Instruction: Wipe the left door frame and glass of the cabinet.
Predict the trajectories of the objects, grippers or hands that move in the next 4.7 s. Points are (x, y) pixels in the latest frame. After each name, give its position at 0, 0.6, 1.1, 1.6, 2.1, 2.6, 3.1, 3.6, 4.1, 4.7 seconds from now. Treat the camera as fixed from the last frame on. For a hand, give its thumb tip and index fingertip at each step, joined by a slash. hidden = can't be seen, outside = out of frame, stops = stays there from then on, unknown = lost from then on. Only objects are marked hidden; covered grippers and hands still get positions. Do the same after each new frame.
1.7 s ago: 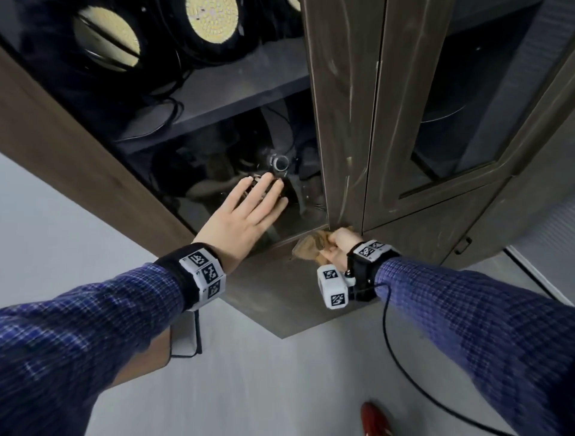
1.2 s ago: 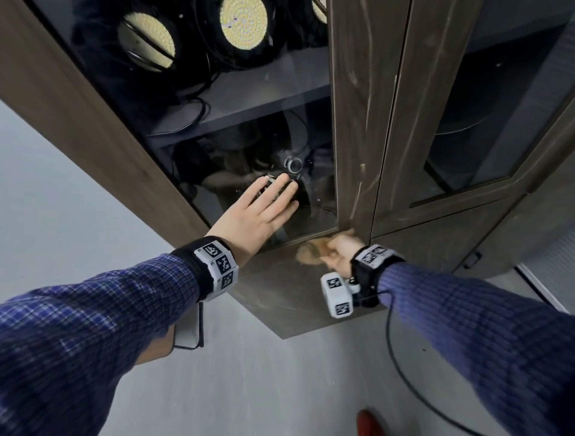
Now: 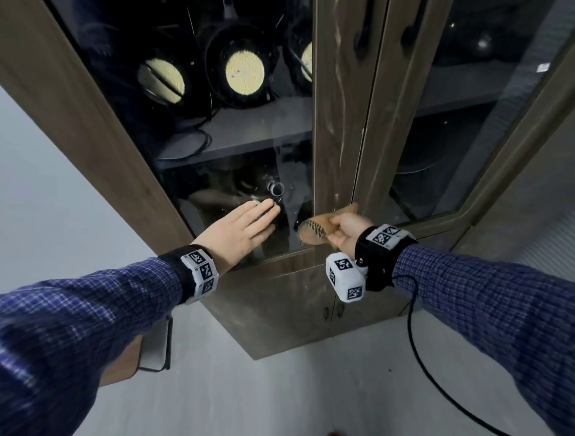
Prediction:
orange-brown cleaning cloth: (320, 227) (321, 222) (322, 201) (330, 99) (326, 111) (317, 52) outside outside outside outside
left hand: (249, 234)/(275, 220) (264, 165)/(291, 109) (262, 131)/(290, 59) (268, 100)/outside (248, 30)/outside (251, 30)/outside (247, 29)/outside (248, 20)/outside outside unknown
right hand: (330, 222)/(331, 214) (336, 212)/(333, 204) (339, 185)/(341, 180) (346, 77)/(349, 58) (334, 99)/(340, 94) (319, 58)/(345, 13) (329, 5)/outside outside outside unknown

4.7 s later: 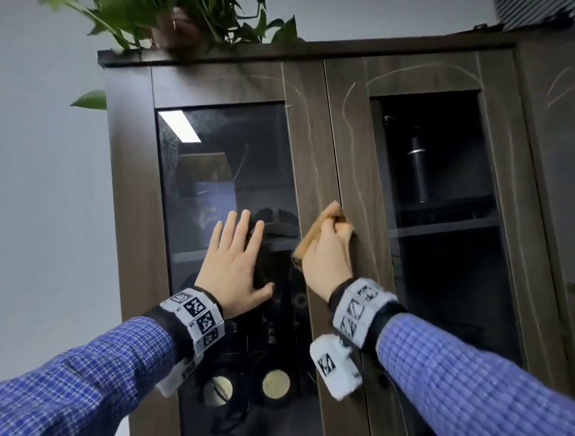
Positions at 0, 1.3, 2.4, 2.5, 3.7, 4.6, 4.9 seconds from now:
orange-brown cleaning cloth: (315, 234) (304, 139) (246, 70) (242, 68) (269, 92) (301, 236) (304, 233)
left hand: (275, 283)/(260, 221) (232, 259)/(228, 193) (218, 244)/(204, 188) (212, 240)/(197, 185) (207, 240)/(198, 181) (254, 252)/(247, 195) (287, 229)/(283, 185)
right hand: (314, 243)/(328, 210) (295, 146)/(314, 129) (251, 100)/(242, 86) (247, 102)/(241, 79) (287, 111)/(268, 104) (308, 247)/(303, 235) (312, 246)/(296, 235)

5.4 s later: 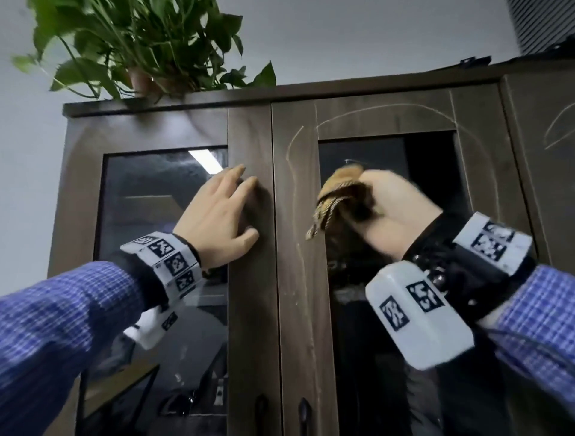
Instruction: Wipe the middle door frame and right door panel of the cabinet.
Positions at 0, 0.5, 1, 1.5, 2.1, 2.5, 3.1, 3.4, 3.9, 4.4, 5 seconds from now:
orange-brown cleaning cloth: (339, 195) (292, 133) (293, 323) (307, 343) (331, 385) outside outside outside outside outside outside
left hand: (252, 231)/(249, 180) (258, 233)/(254, 186) (255, 296)/(255, 240) (263, 307)/(260, 249) (287, 391)/(295, 326) outside/(295, 385) outside/(292, 408) outside outside outside outside
right hand: (347, 188)/(345, 180) (298, 154)/(287, 148) (310, 373)/(283, 336) (319, 402)/(296, 354) outside/(314, 393) outside outside outside outside outside outside

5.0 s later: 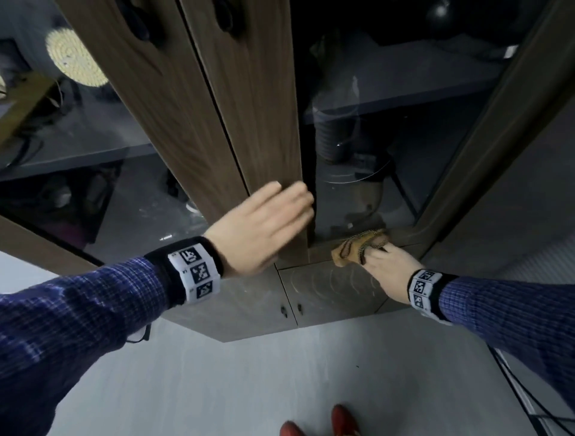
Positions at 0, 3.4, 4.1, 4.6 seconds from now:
orange-brown cleaning cloth: (357, 248) (455, 187) (490, 113) outside
left hand: (270, 241)/(303, 200) (463, 23)/outside outside outside
right hand: (384, 281)/(362, 255) (474, 178)/(479, 170) (525, 113)/(518, 93) outside

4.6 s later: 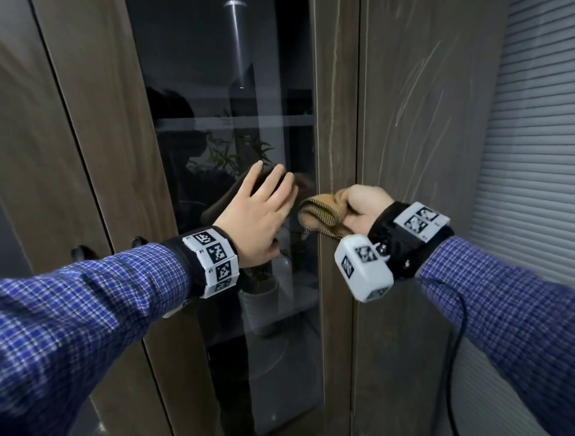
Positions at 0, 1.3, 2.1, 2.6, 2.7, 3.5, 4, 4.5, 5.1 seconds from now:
orange-brown cleaning cloth: (323, 214) (334, 170) (335, 34) (336, 32) outside outside outside outside outside
left hand: (279, 247)/(289, 186) (279, 238)/(292, 182) (295, 134)/(260, 61) (273, 95)/(237, 9) (270, 97)/(239, 12) (224, 48)/outside (203, 56)/outside (203, 52)/outside (201, 54)/outside
right hand: (334, 201)/(333, 193) (327, 189)/(332, 164) (331, 77)/(329, 25) (333, 67)/(335, 18) (328, 12)/outside outside outside outside outside

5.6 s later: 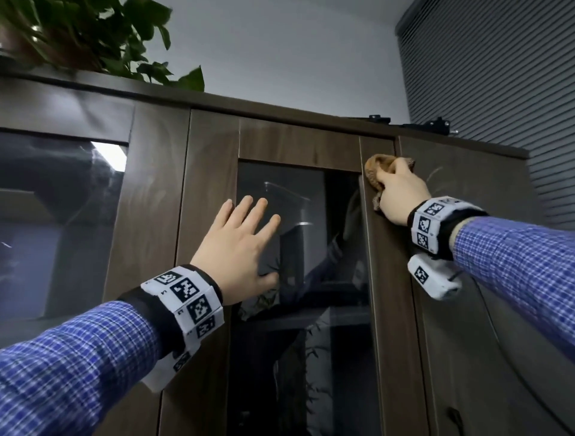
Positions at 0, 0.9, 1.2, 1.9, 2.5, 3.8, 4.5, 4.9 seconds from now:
orange-brown cleaning cloth: (380, 171) (414, 321) (508, 224) (435, 163) (442, 159) (441, 286) (502, 173) (439, 159)
left hand: (281, 273)/(278, 211) (383, 299)/(380, 243) (421, 279)/(415, 241) (420, 272)/(401, 240) (417, 276)/(402, 240) (425, 271)/(402, 252) (428, 265)/(400, 259) (424, 262)/(397, 253)
right hand: (377, 197)/(376, 178) (433, 360)/(410, 316) (515, 237)/(508, 207) (441, 180)/(427, 161) (445, 178)/(435, 162) (465, 304)/(437, 287) (494, 193)/(491, 172) (447, 181)/(434, 159)

